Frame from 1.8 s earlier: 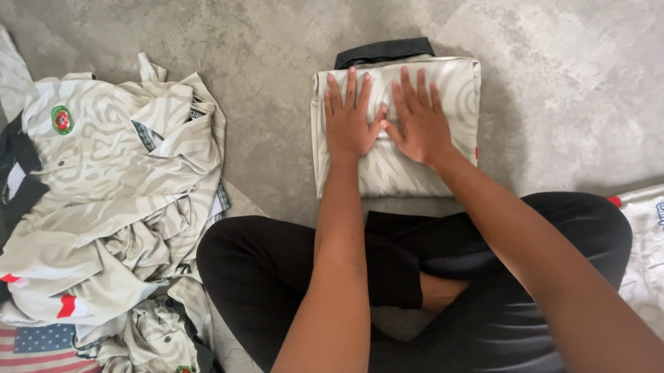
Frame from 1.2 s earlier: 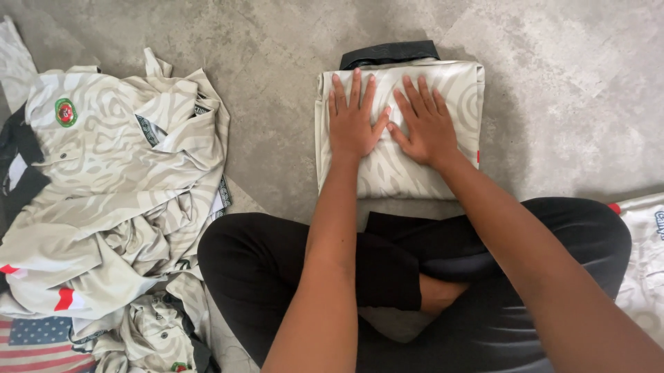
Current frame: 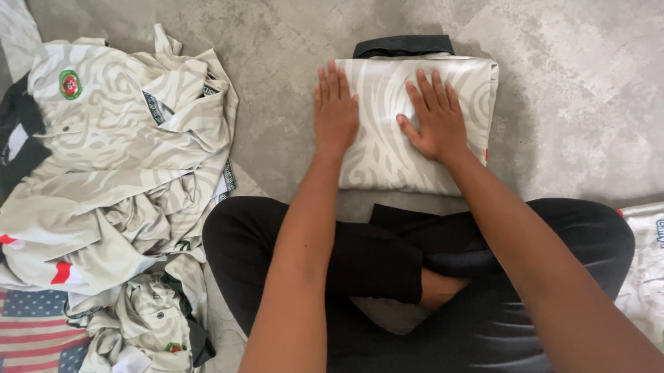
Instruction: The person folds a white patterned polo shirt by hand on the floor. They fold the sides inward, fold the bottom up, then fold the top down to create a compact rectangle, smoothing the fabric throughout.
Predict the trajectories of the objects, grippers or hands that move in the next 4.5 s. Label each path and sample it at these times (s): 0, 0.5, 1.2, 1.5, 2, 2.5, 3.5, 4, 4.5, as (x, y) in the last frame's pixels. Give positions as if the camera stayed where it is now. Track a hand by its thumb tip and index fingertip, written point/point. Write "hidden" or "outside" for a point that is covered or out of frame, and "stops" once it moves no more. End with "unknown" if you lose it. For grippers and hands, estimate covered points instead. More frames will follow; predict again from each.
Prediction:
left hand: (356, 96)/(341, 68) (403, 120)/(400, 90) (399, 92)/(396, 63) (398, 61)/(385, 50) (397, 46)/(384, 21) (397, 45)/(372, 21) (396, 48)/(373, 23) (393, 52)/(369, 22) (365, 114)/(354, 87)
right hand: (401, 118)/(408, 82) (403, 119)/(411, 81) (400, 90)/(405, 57) (404, 68)/(407, 45) (398, 39)/(408, 18) (399, 38)/(420, 14) (411, 30)/(433, 5) (412, 30)/(432, 9) (449, 80)/(461, 45)

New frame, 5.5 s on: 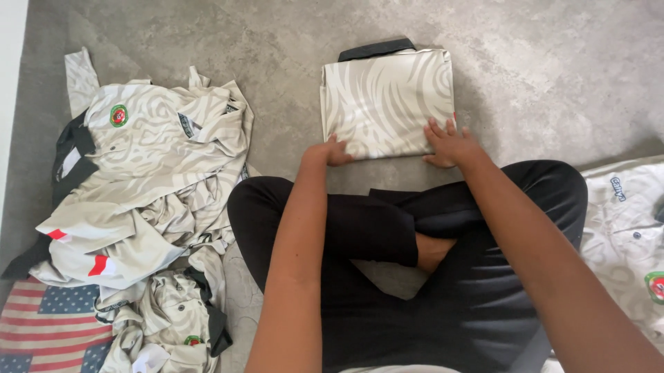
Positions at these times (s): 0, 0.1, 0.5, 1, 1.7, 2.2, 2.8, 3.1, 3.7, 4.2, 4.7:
white patterned polo shirt with black collar: (388, 104) (388, 102) (389, 103) (386, 102) (390, 98) (397, 102) (398, 115) (399, 116) (404, 116) (399, 115) (408, 115)
left hand: (355, 157)/(344, 142) (355, 149)/(345, 141) (347, 146)/(325, 140) (341, 146)/(325, 147) (347, 128)/(344, 132) (339, 103)/(329, 121) (336, 113)/(332, 118) (344, 107)/(336, 109) (329, 90)/(337, 107) (327, 82)/(339, 107) (313, 79)/(333, 107)
right hand: (423, 159)/(426, 128) (420, 157)/(425, 129) (413, 161)/(416, 140) (406, 157)/(409, 146) (345, 150)/(356, 128) (370, 146)/(375, 147) (361, 141)/(368, 132) (332, 141)/(356, 112) (357, 115)/(363, 110) (346, 126)/(352, 114) (368, 107)/(368, 98)

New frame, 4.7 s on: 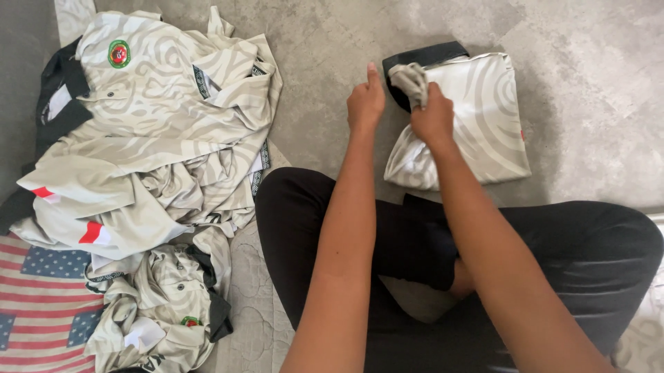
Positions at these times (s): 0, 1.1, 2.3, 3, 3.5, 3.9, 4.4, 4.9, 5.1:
white patterned polo shirt with black collar: (460, 119) (450, 107) (457, 116) (454, 113) (458, 115) (455, 116) (449, 115) (452, 117) (450, 108)
left hand: (370, 66)/(384, 102) (378, 80)/(384, 93) (394, 98)/(388, 93) (378, 119)/(375, 123) (405, 118)/(392, 104) (390, 126)/(373, 116) (378, 123)/(372, 113) (403, 121)/(381, 97) (421, 118)/(399, 90)
right hand: (421, 106)/(424, 95) (456, 98)/(448, 82) (511, 97)/(517, 85) (510, 137)/(536, 139) (509, 147)/(515, 142) (515, 149)/(521, 147) (522, 151)/(524, 156) (514, 132)/(533, 123) (489, 129)/(508, 107)

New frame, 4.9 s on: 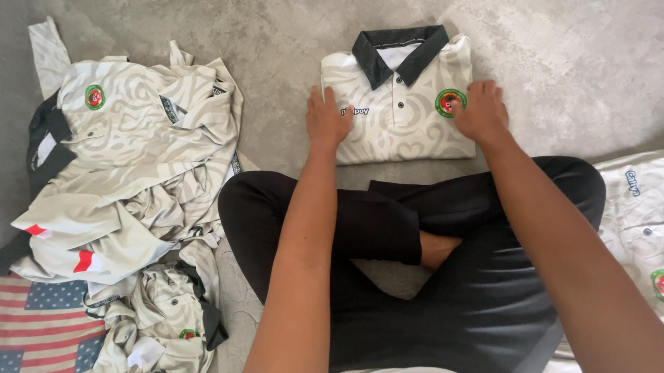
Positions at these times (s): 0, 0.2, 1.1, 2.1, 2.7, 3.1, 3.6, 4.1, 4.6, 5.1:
left hand: (350, 109)/(327, 91) (367, 105)/(344, 82) (370, 87)/(349, 65) (383, 102)/(369, 72) (382, 95)/(368, 64) (381, 96)/(367, 64) (380, 99)/(362, 60) (353, 121)/(338, 113) (338, 135)/(328, 135) (335, 141)/(329, 137)
right hand: (453, 102)/(471, 91) (428, 103)/(443, 80) (422, 72)/(435, 48) (396, 99)/(405, 68) (392, 93)/(402, 61) (397, 94)/(402, 64) (394, 97)/(401, 67) (446, 98)/(453, 78) (461, 118)/(471, 128) (465, 124)/(471, 126)

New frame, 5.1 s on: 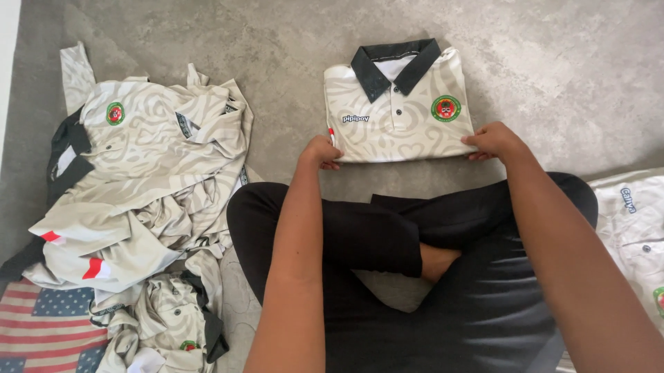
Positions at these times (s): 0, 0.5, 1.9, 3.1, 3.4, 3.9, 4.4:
white patterned polo shirt with black collar: (397, 107) (397, 107) (396, 107) (399, 107) (400, 125) (399, 118) (399, 118)
left hand: (341, 155)/(335, 151) (340, 155)/(334, 153) (337, 150)/(329, 148) (339, 145)/(333, 147) (343, 163)/(333, 166) (343, 122)/(328, 103) (372, 112)/(356, 89)
right hand: (464, 139)/(471, 142) (464, 140)/(472, 142) (462, 136)/(474, 139) (465, 128)/(466, 136) (463, 143)/(475, 156) (454, 114)/(470, 96) (427, 96)/(436, 76)

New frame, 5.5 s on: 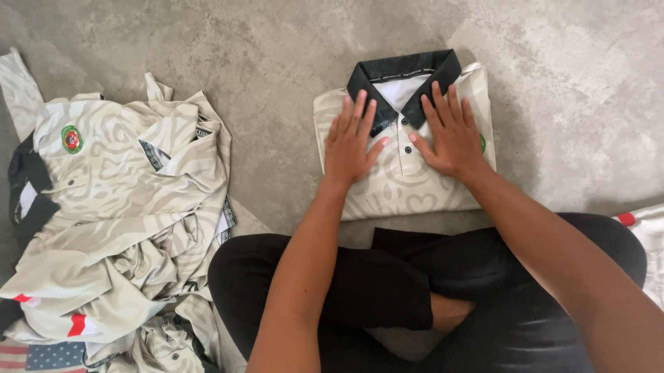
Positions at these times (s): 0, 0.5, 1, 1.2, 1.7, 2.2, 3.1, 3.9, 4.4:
left hand: (388, 141)/(372, 102) (388, 140)/(376, 106) (321, 118)/(297, 108) (371, 134)/(344, 103) (379, 141)/(361, 106) (376, 129)/(357, 95) (332, 153)/(316, 136) (334, 187)/(332, 186) (325, 189)/(325, 184)
right hand: (408, 138)/(422, 97) (407, 135)/(420, 95) (407, 136)/(420, 101) (407, 137)/(420, 100) (405, 133)/(419, 94) (402, 122)/(415, 83) (466, 132)/(474, 103) (483, 168)/(488, 170) (490, 169)/(493, 171)

